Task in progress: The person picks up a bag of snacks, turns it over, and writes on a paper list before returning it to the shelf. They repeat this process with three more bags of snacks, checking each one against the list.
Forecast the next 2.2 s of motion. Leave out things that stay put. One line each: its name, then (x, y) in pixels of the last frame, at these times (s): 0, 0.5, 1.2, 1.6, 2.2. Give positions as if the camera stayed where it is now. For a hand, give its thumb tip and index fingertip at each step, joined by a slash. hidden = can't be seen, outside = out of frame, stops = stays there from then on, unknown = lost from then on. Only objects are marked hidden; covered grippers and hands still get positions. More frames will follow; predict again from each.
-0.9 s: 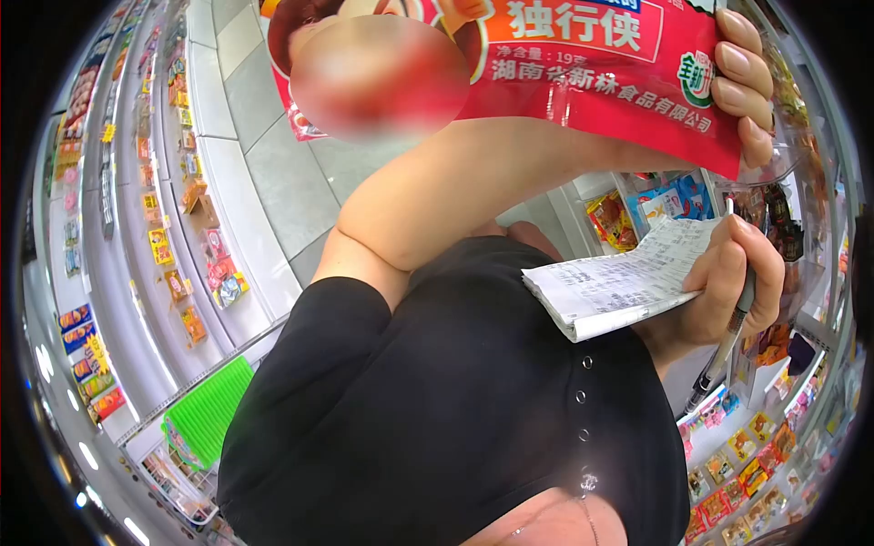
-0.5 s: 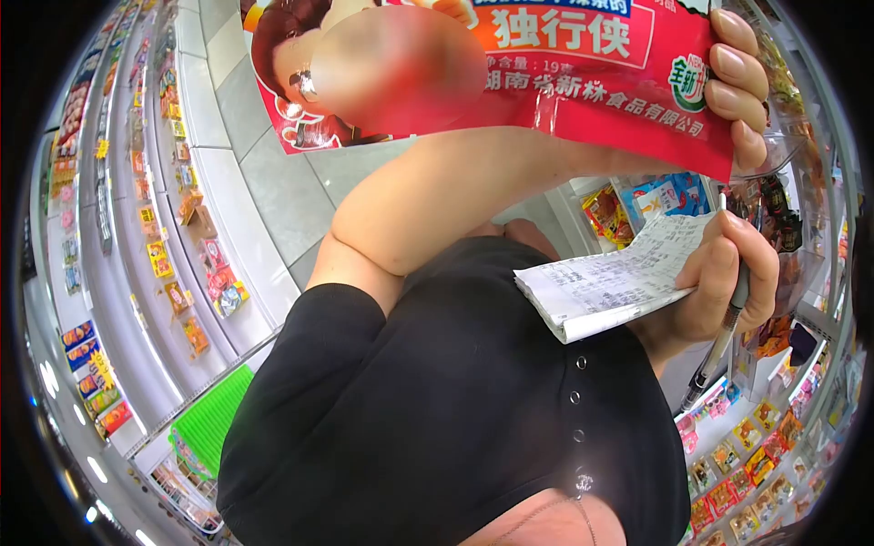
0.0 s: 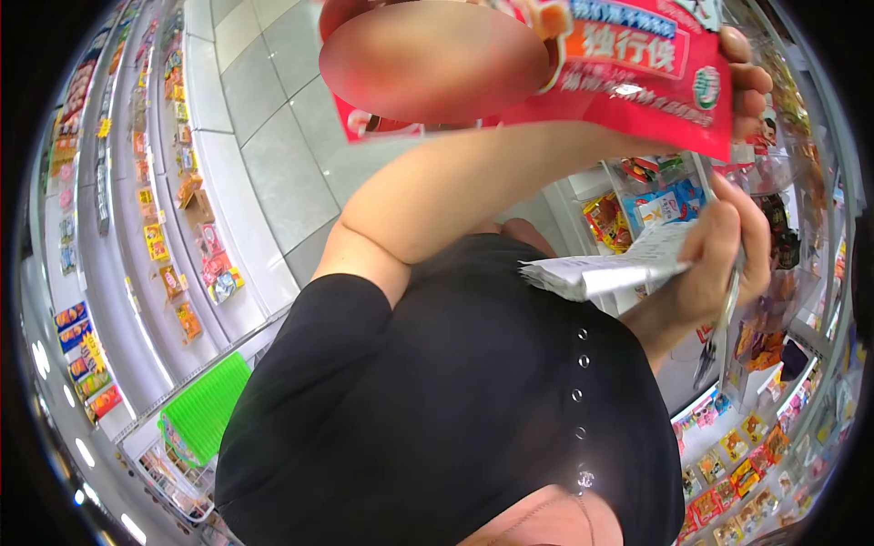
red snack bag: (539, 57) (613, 124) (791, 262) (772, 220) (761, 198)
folded paper list: (617, 266) (605, 258) (725, 378) (669, 357) (660, 338)
clear pen with black grip: (724, 293) (736, 287) (761, 422) (756, 398) (759, 363)
left hand: outside/(723, 26) outside/(716, 43) (703, 137)/(715, 140) (751, 257)/(745, 229) (751, 279)/(768, 182)
right hand: (719, 201)/(720, 175) (722, 180)/(723, 171) (792, 346)/(807, 332) (784, 322)/(803, 302) (776, 280)/(791, 261)

